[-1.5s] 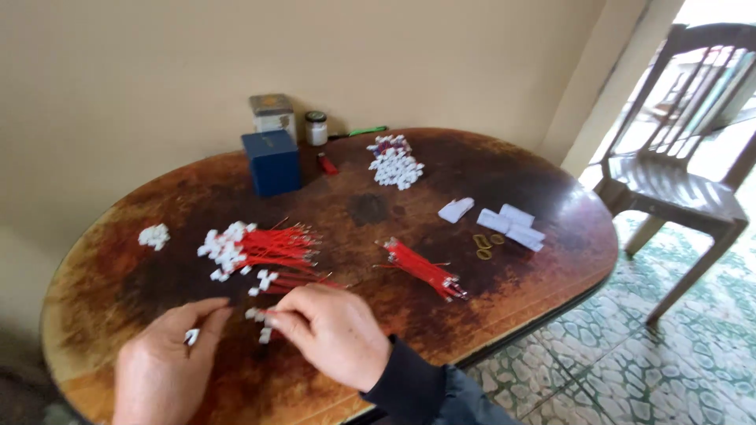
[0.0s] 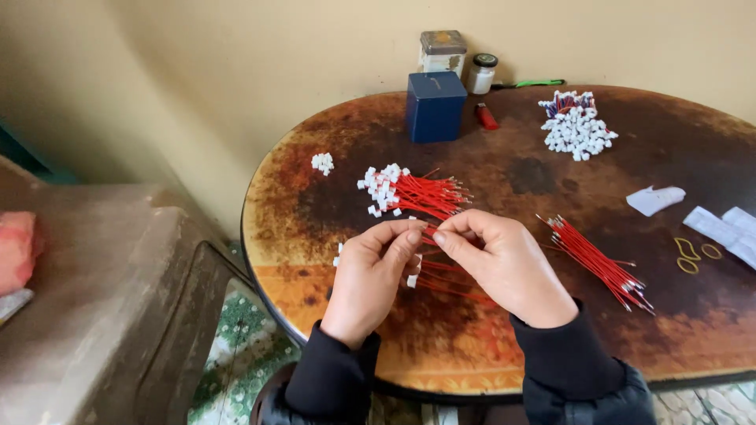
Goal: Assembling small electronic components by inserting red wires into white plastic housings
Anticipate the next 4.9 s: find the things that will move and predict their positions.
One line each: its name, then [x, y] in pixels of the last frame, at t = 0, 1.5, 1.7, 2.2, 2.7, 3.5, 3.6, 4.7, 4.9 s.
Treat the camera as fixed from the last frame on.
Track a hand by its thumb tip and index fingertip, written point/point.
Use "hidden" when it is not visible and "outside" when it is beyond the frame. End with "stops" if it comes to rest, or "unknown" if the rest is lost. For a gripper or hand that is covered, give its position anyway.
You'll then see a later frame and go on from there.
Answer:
left hand: [417, 234]/[427, 233] [425, 240]/[431, 242] [416, 239]/[430, 232] [409, 234]/[421, 232] [411, 233]/[422, 231] [415, 235]/[423, 233] [417, 236]/[424, 234] [361, 262]/[358, 253] [371, 261]/[371, 252]
right hand: [441, 238]/[435, 239] [443, 239]/[436, 242] [446, 243]/[444, 245] [438, 246]/[437, 246] [436, 248]/[437, 247] [437, 242]/[439, 249] [438, 246]/[438, 251] [452, 223]/[447, 223] [451, 229]/[445, 230]

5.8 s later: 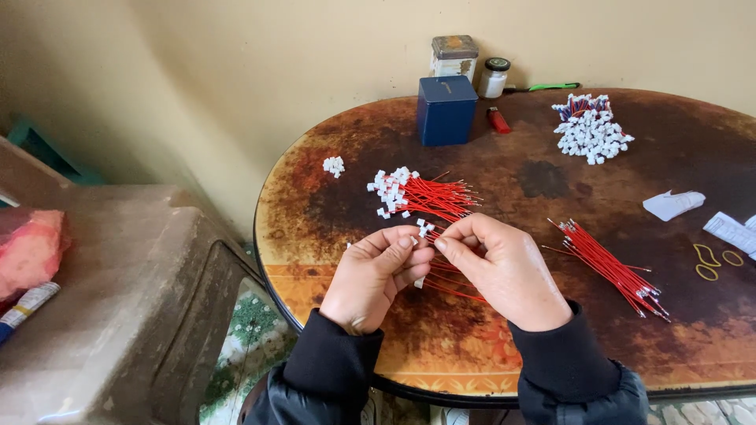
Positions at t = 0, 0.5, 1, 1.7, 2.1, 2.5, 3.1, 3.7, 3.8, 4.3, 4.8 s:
bunch of red wires: hidden hidden hidden hidden hidden hidden [578, 237] [623, 203] [606, 203] [574, 231] [535, 266]
white plastic housing: [415, 241] [418, 242] [419, 243] [424, 248] [427, 257] hidden hidden hidden hidden hidden hidden
left hand: [409, 239]/[418, 234] [410, 236]/[417, 235] [417, 247]/[422, 236] [424, 251]/[429, 242] [381, 238]/[385, 217] [370, 240]/[377, 227] [392, 242]/[399, 235] [391, 234]/[395, 221] [392, 230]/[392, 211] [391, 240]/[426, 205] [380, 226]/[410, 214]
right hand: [444, 242]/[440, 242] [440, 248]/[436, 250] [442, 255]/[442, 256] [440, 253]/[443, 256] [442, 250]/[440, 252] [528, 243]/[528, 236] [592, 252]/[600, 259] [635, 218]/[636, 222] [626, 217]/[625, 214] [447, 273]/[430, 267] [524, 265]/[501, 274]

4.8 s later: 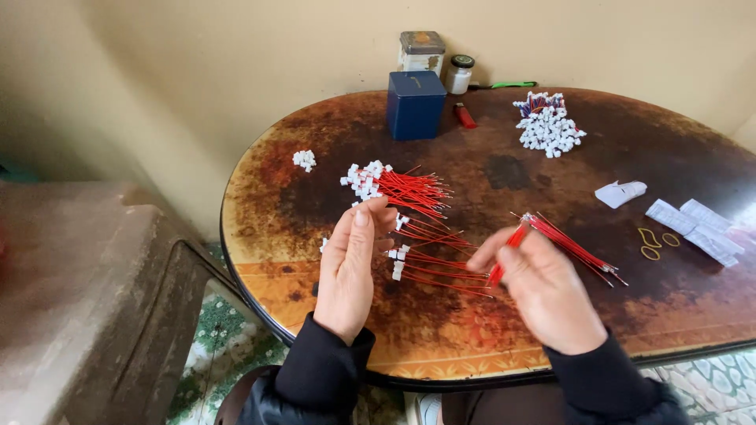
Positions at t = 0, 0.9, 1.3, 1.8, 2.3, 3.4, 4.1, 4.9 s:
bunch of red wires: [509, 250] [422, 255] [427, 253] [430, 224] hidden [417, 240] [436, 243] [438, 241]
bunch of red wires with white housings: [431, 254] [431, 254] [431, 254] [412, 230] [399, 232] [399, 207] stops
left hand: [361, 216]/[389, 204] [334, 216]/[340, 188] [347, 252]/[340, 224] [348, 250]/[339, 225] [342, 251]/[349, 240] [364, 249]/[362, 244] [398, 248]/[404, 249] [386, 237]/[399, 242]
right hand: [499, 250]/[478, 259] [427, 265]/[421, 263] [425, 266]/[431, 258] [416, 248]/[425, 223] [407, 242]/[408, 234] [410, 247]/[407, 252] [421, 249]/[417, 250] [417, 253]/[414, 253]

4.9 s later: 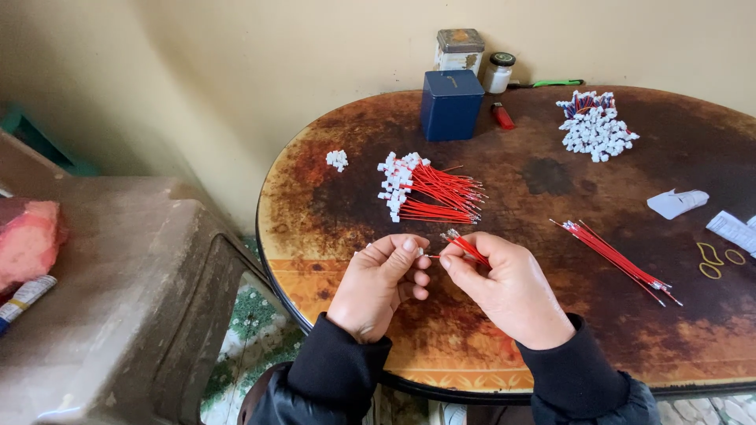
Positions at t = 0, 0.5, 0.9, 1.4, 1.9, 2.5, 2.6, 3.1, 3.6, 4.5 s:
bunch of red wires: [468, 248] [469, 248] [469, 246] [465, 250] [464, 249] [456, 255] [454, 256] [518, 220] [483, 228] [471, 238]
red wire: [433, 256] [437, 253] [438, 253] [433, 253] [437, 251] [441, 254] [442, 255] [462, 271] [446, 261] [446, 261]
left hand: [414, 241]/[427, 246] [420, 244]/[434, 243] [420, 243]/[434, 242] [414, 239]/[425, 243] [418, 241]/[428, 242] [421, 244]/[428, 246] [425, 247]/[431, 247] [425, 253]/[429, 253] [363, 247]/[362, 228] [386, 248]/[379, 245]
right hand: [445, 259]/[443, 259] [446, 255]/[444, 255] [448, 251]/[447, 253] [442, 256]/[443, 258] [448, 249]/[448, 257] [444, 256]/[445, 261] [441, 256]/[442, 261] [499, 213]/[487, 221] [473, 234]/[472, 241] [457, 239]/[457, 240]

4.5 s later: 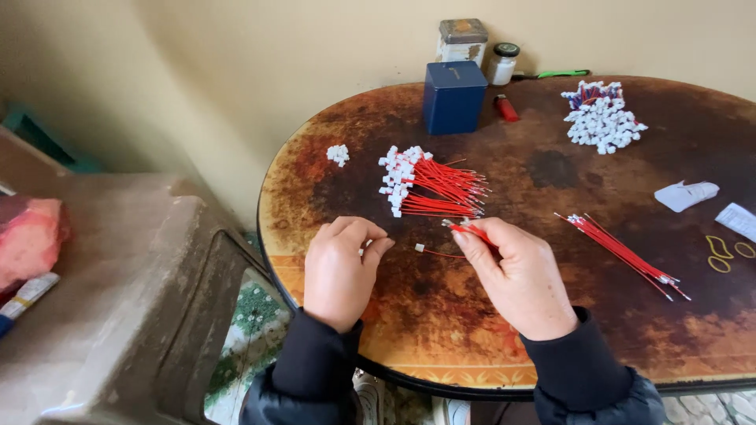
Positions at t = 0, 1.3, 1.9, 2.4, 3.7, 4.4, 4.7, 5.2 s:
bunch of red wires: [474, 233] [474, 242] [472, 246] [472, 248] [462, 249] [465, 232] [459, 230] [471, 245]
white plastic housing: [365, 246] [432, 244] [427, 244] [429, 246] [431, 245] [427, 253] stops
red wire: hidden [443, 246] [441, 248] [442, 250] [441, 249] [450, 264] stops
left hand: [388, 243]/[380, 240] [425, 243]/[430, 239] [426, 245]/[426, 233] [428, 247]/[427, 234] [431, 247]/[429, 238] [382, 248]/[383, 233] [389, 239]/[388, 236] [427, 241]/[434, 239]
right hand: [460, 234]/[460, 235] [453, 244]/[451, 251] [454, 249]/[454, 261] [455, 254]/[456, 265] [452, 248]/[448, 259] [457, 235]/[457, 239] [454, 239]/[451, 236] [454, 250]/[454, 256]

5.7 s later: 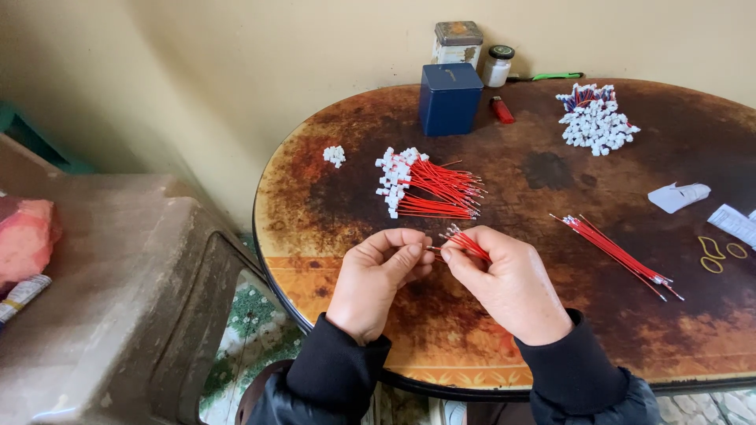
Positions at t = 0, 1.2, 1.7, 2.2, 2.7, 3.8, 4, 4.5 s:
bunch of red wires: [469, 244] [466, 247] [464, 244] [456, 247] [464, 227] [462, 246] stops
white plastic housing: [424, 247] [424, 246] [428, 249] [426, 246] [416, 261] hidden hidden hidden
red wire: [435, 249] [434, 251] [437, 252] [437, 250] [446, 272] hidden hidden hidden
left hand: [420, 244]/[425, 238] [423, 248]/[426, 238] [426, 251]/[429, 240] [425, 250]/[431, 239] [379, 246]/[368, 231] [422, 243]/[429, 245] stops
right hand: [446, 249]/[445, 254] [445, 252]/[447, 259] [450, 249]/[453, 255] [441, 248]/[441, 246] [452, 230]/[450, 235] [444, 246]/[441, 252] [444, 253]/[443, 254] [446, 252]/[446, 257]

